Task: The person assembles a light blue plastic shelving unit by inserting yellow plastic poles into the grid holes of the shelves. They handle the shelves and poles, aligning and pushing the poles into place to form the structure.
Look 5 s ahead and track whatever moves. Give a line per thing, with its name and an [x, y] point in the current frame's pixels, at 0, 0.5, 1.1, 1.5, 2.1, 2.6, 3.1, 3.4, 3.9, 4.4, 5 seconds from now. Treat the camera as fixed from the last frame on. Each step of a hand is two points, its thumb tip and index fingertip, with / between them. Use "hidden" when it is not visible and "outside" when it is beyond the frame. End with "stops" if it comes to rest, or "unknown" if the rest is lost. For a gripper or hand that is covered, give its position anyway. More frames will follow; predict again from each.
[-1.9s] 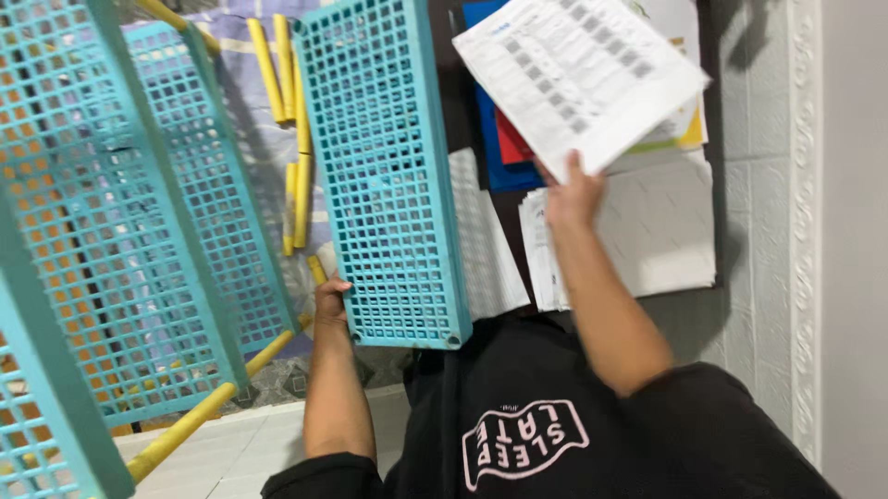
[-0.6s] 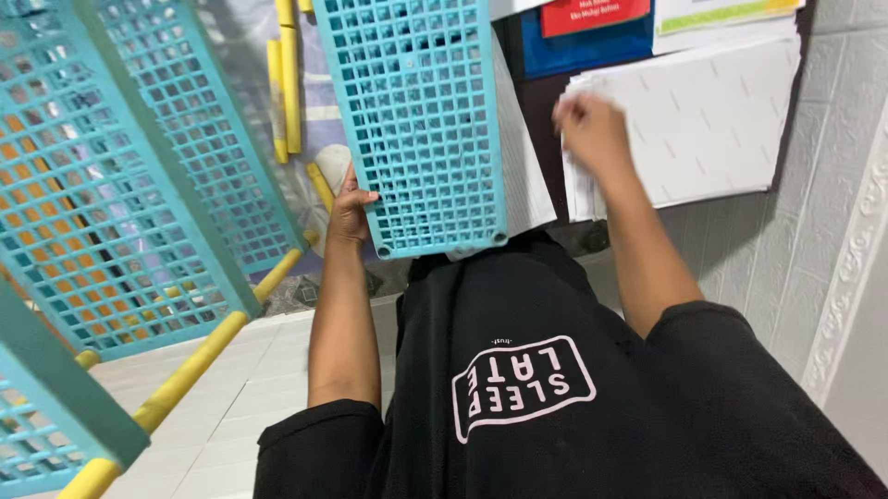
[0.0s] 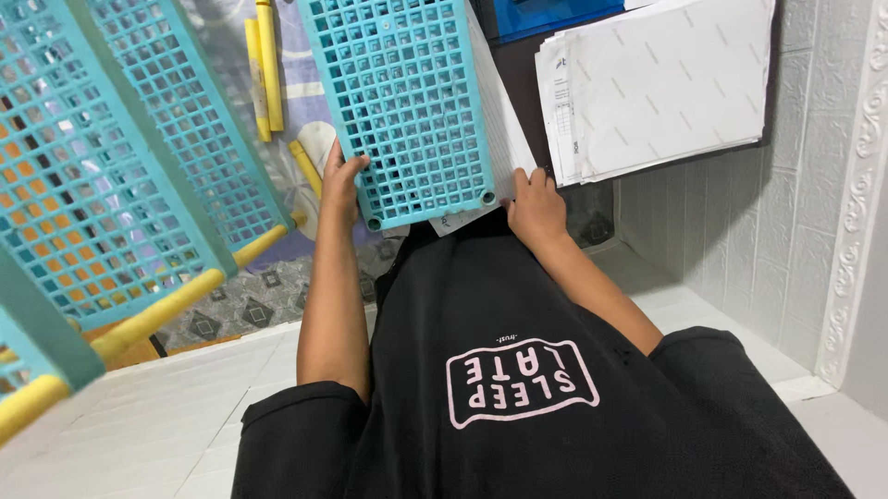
white paper sheet: [499, 128] [500, 124] [502, 121] [520, 150] stops
yellow plastic pole: [28, 408] [28, 408] [28, 408] [28, 408] [28, 408] [28, 408] [28, 408] [28, 408] [132, 324] [89, 356] [152, 316]
left hand: [365, 157]/[359, 124] [346, 110]/[349, 99] [412, 256]/[386, 236] [411, 308]/[403, 297] [330, 327]/[327, 314] [279, 319]/[282, 304] [8, 450]/outside outside [123, 397]/outside [108, 389]/outside [81, 402]/outside
right hand: [508, 204]/[520, 175] [500, 205]/[511, 163] [510, 212]/[512, 168] [530, 304]/[535, 286] [443, 271]/[456, 262] [306, 416]/[302, 394] outside outside outside outside outside/[29, 432]

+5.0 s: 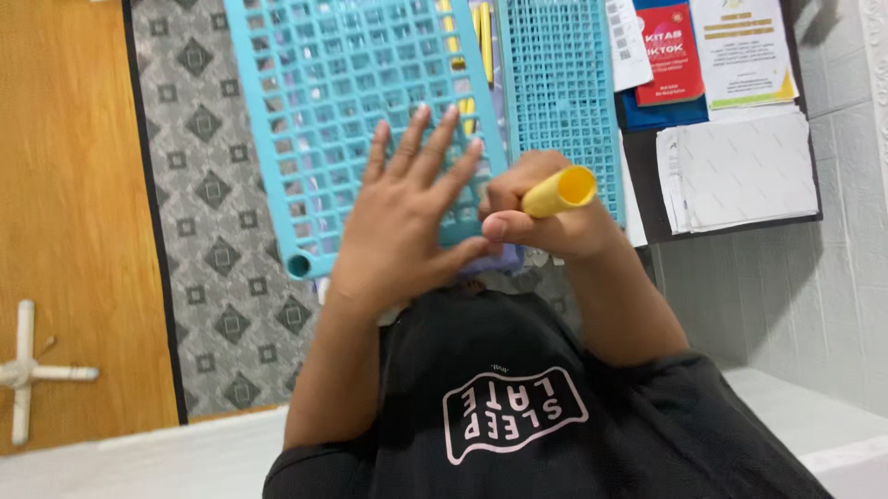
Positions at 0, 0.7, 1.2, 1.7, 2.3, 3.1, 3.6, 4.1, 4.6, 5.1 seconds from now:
yellow plastic pole: [538, 200] [566, 170] [591, 168] [620, 181] [646, 226] hidden hidden [629, 190] [596, 157] [564, 142]
left hand: [495, 248]/[479, 138] [493, 189]/[489, 154] unknown
right hand: [490, 228]/[537, 228] [549, 208]/[560, 222] [581, 228]/[569, 225] [591, 227]/[590, 234] [611, 241]/[621, 251] [612, 233]/[625, 249] [618, 220]/[620, 229] [598, 204]/[591, 209] [605, 144]/[592, 162] [578, 155]/[574, 158]

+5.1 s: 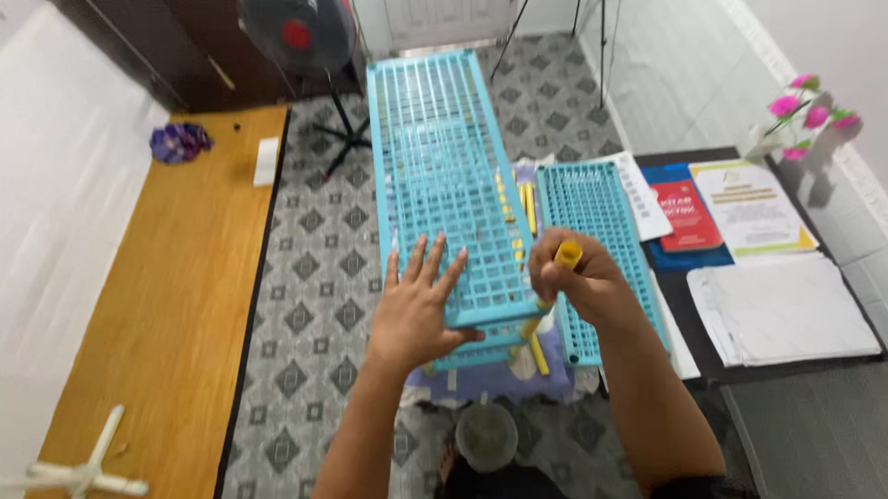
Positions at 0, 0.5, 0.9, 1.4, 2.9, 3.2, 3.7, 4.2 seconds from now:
yellow plastic pole: [558, 277] [586, 273] [586, 272] [587, 268] [584, 261] [582, 255] [577, 263] [574, 262]
left hand: [486, 341]/[465, 249] [492, 339]/[482, 248] [494, 343]/[485, 252] [494, 338]/[487, 251] [492, 333]/[484, 245] [493, 331]/[484, 241] stops
right hand: [554, 271]/[556, 277] [569, 261]/[566, 275] [569, 261]/[572, 277] [573, 257]/[573, 272] [569, 269]/[595, 284] [570, 262]/[575, 269] [572, 260]/[568, 268] [572, 267]/[578, 278]

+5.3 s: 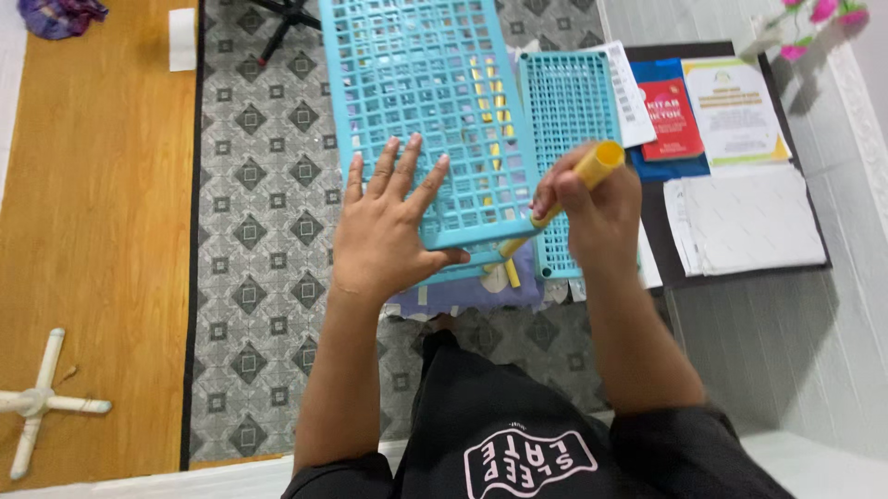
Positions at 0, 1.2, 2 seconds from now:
yellow plastic pole: [573, 187] [575, 180] [586, 241]
left hand: [471, 264]/[446, 153] [473, 258]/[450, 151] [483, 282]/[475, 190]
right hand: [575, 179]/[560, 185] [552, 163]/[562, 188] [580, 235]/[600, 229]

